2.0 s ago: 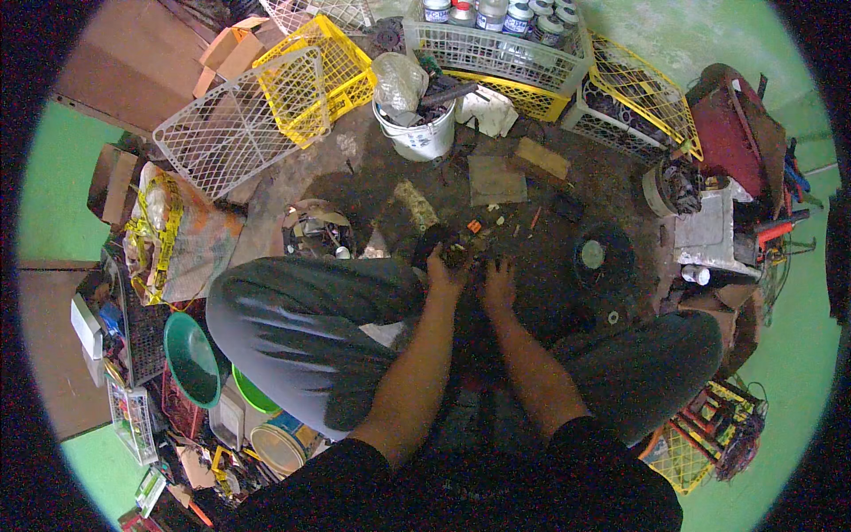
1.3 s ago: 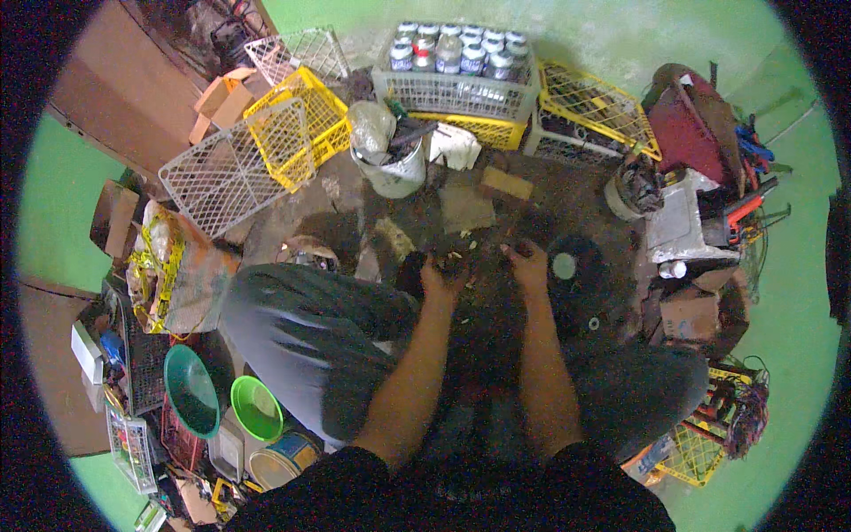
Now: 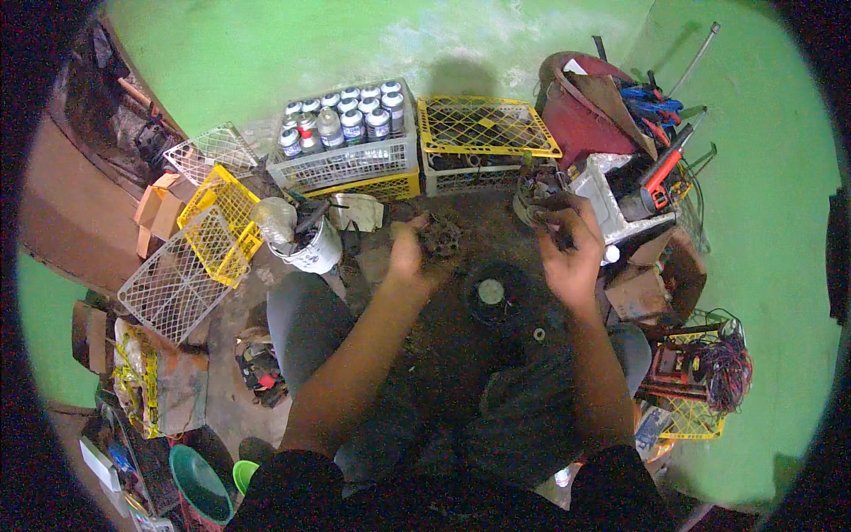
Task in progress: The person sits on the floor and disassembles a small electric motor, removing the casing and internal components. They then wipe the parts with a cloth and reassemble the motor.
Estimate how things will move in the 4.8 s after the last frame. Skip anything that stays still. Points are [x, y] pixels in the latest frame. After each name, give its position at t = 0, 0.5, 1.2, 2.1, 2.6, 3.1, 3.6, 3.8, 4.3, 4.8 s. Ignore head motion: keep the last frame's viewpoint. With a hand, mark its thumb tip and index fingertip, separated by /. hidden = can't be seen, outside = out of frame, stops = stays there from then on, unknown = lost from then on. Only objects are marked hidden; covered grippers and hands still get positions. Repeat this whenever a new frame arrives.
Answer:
handful of small scrap metal parts: [440, 238] [461, 262] [450, 268] stops
left hand: [424, 212]/[447, 213] [450, 234]/[468, 237] [440, 243]/[460, 243] [438, 243]/[451, 241] [436, 244]/[448, 242] [437, 248]/[452, 242] [445, 250]/[461, 249] [448, 250]/[465, 249] [445, 250]/[461, 247] [440, 248]/[452, 244]
right hand: [546, 225]/[550, 215] [512, 278]/[519, 269] [495, 243]/[499, 234] [521, 237]/[526, 227] [522, 282]/[531, 270] [507, 240]/[513, 226] [458, 281]/[469, 264] [458, 278]/[467, 265] [486, 261]/[491, 250] [518, 263]/[524, 260]

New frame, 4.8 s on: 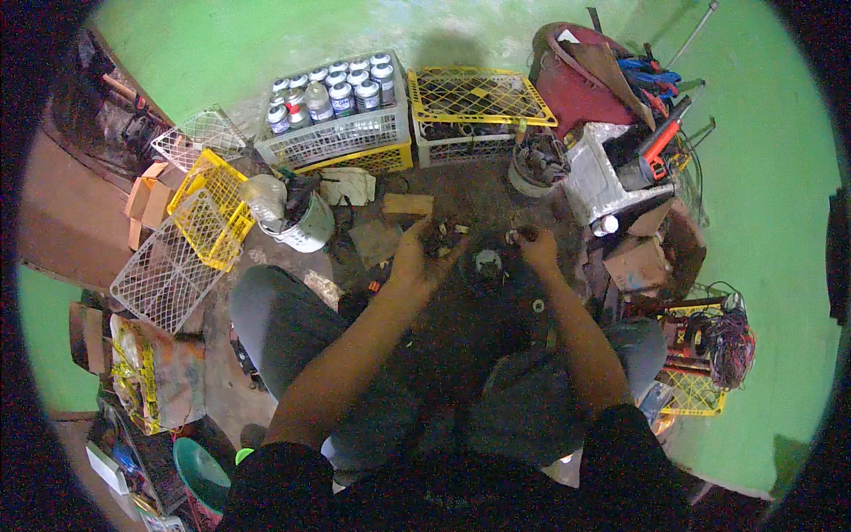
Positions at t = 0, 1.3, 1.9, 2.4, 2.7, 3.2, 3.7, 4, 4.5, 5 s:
handful of small scrap metal parts: [443, 239] [439, 243] [447, 246] [451, 247] [414, 245] [331, 285] [286, 272] [276, 269] [279, 246] [332, 230]
left hand: [431, 218]/[444, 214] [430, 220]/[448, 219] [446, 224]/[462, 222] [448, 230]/[460, 225] [403, 225]/[420, 219] [312, 273]/[327, 259] [270, 264]/[277, 253] [258, 262]/[266, 248] [260, 241]/[268, 219] [304, 214]/[321, 185]
right hand: [512, 232]/[518, 229] [492, 217]/[495, 205] [463, 257]/[469, 232] [462, 244]/[470, 232] [442, 230]/[449, 218] [317, 216]/[323, 202] [311, 195]/[316, 189] [307, 213]/[311, 206] [309, 160]/[312, 155] [346, 235]/[338, 215]

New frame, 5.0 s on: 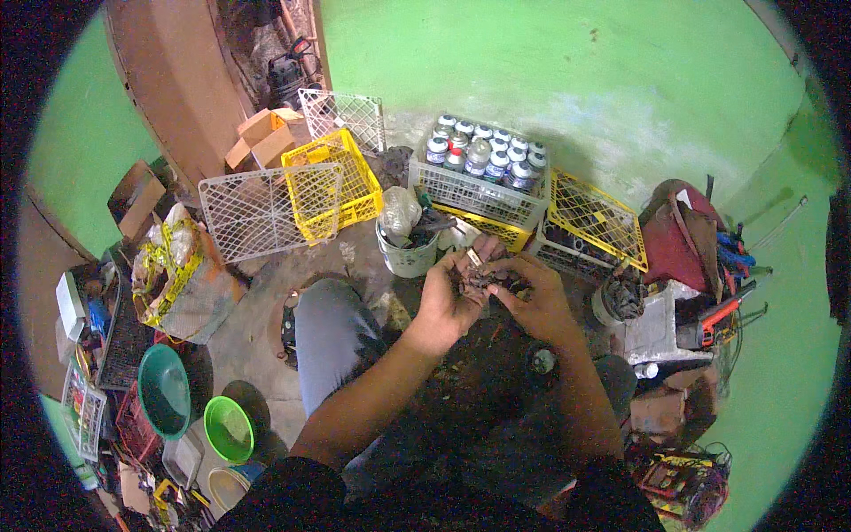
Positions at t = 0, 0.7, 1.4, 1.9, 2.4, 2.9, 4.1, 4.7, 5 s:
handful of small scrap metal parts: [476, 275] [476, 275] [492, 291] [532, 313] [550, 345] [550, 342] [504, 289] [509, 291] [527, 314]
left hand: [461, 250]/[486, 235] [473, 257]/[495, 248] [489, 265]/[498, 265] [540, 292]/[544, 293] [559, 330]/[558, 336] [549, 326]/[553, 330] [498, 266]/[519, 262] [507, 270]/[521, 268] [532, 296]/[536, 298]
right hand: [495, 287]/[496, 269] [485, 293]/[484, 272] [507, 278]/[515, 260] [579, 337]/[586, 327] [576, 338]/[582, 326] [580, 333]/[583, 323] [515, 299]/[519, 278] [532, 274]/[536, 264] [574, 317]/[578, 306]

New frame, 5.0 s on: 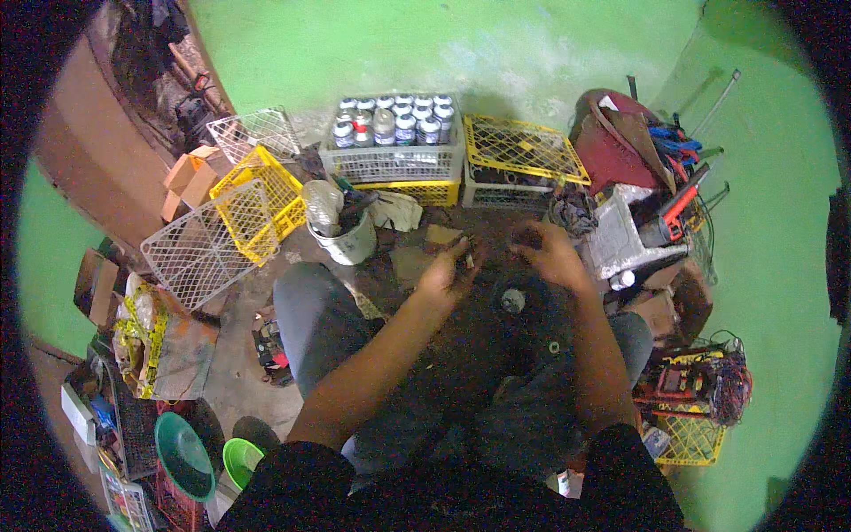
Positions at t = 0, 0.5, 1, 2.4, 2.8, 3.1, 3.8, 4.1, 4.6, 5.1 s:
handful of small scrap metal parts: [467, 259] [484, 283] [488, 282] [483, 278] [486, 278] [490, 275] [491, 277] [490, 278] [486, 273] [498, 269]
left hand: [465, 240]/[471, 241] [487, 258]/[497, 262] [488, 259]/[499, 264] [489, 275]/[497, 251] [478, 250]/[496, 251] [481, 248]/[500, 249] [487, 264]/[497, 257] [489, 265]/[494, 254] [477, 245]/[493, 247] [470, 235]/[504, 248]
right hand: [516, 247]/[518, 236] [534, 276]/[538, 269] [507, 277]/[513, 257] [538, 271]/[539, 257] [512, 291]/[506, 275] [507, 293]/[504, 274] [524, 272]/[528, 253] [535, 276]/[538, 263] [530, 272]/[535, 264] [501, 285]/[504, 260]

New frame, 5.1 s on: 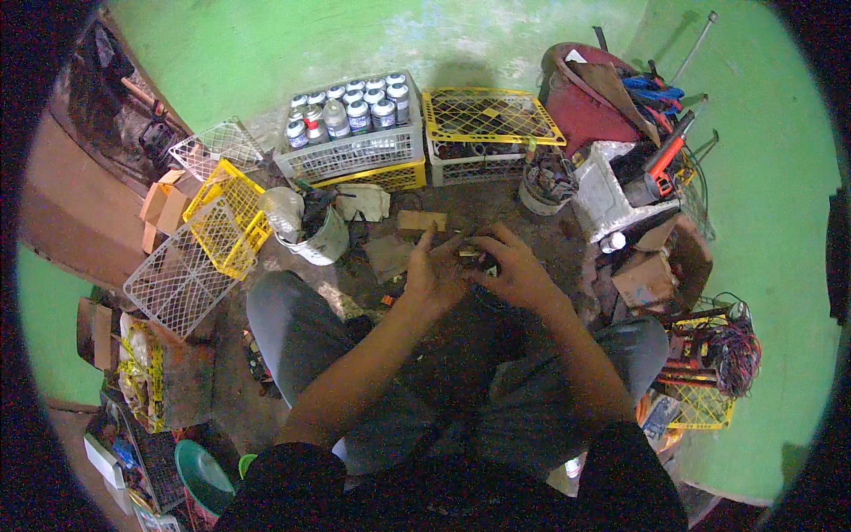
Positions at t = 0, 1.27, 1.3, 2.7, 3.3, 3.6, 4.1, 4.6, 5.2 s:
small orange plastic piece: [387, 301] [387, 301] [387, 301] [387, 301] [387, 301] [387, 301] [394, 323] [419, 341] [421, 337]
left hand: [431, 223]/[473, 230] [447, 228]/[465, 225] [447, 228]/[466, 225] [391, 285]/[393, 288] [404, 335]/[389, 328] [404, 341]/[389, 333] [404, 367]/[389, 354] [410, 371]/[395, 353] [405, 355]/[393, 337]
right hand: [473, 272]/[473, 244] [469, 261]/[469, 241] [468, 261]/[469, 242] [471, 274]/[475, 255] [445, 290]/[439, 278] [421, 299]/[408, 283] [403, 323]/[401, 315] [429, 340]/[426, 334] [433, 337]/[426, 328]

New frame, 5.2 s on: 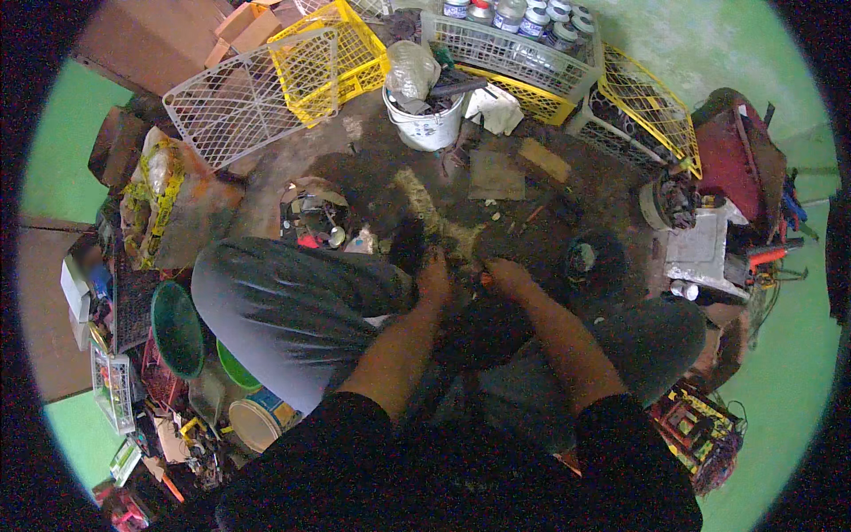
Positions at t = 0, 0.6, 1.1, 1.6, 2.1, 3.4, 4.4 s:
small orange plastic piece: [485, 278] [494, 281] [496, 279] [504, 271] [543, 211] [548, 251] [539, 245]
left hand: [443, 281]/[440, 255] [463, 290]/[473, 274] [468, 291]/[477, 277] [474, 282]/[472, 278] [536, 218]/[531, 209] [457, 261]/[447, 248] [455, 269]/[446, 260]
right hand: [487, 279]/[484, 265] [498, 282]/[498, 268] [499, 282]/[499, 269] [504, 272]/[506, 253] [544, 206]/[535, 200] [556, 231]/[548, 235] [538, 227]/[533, 231]

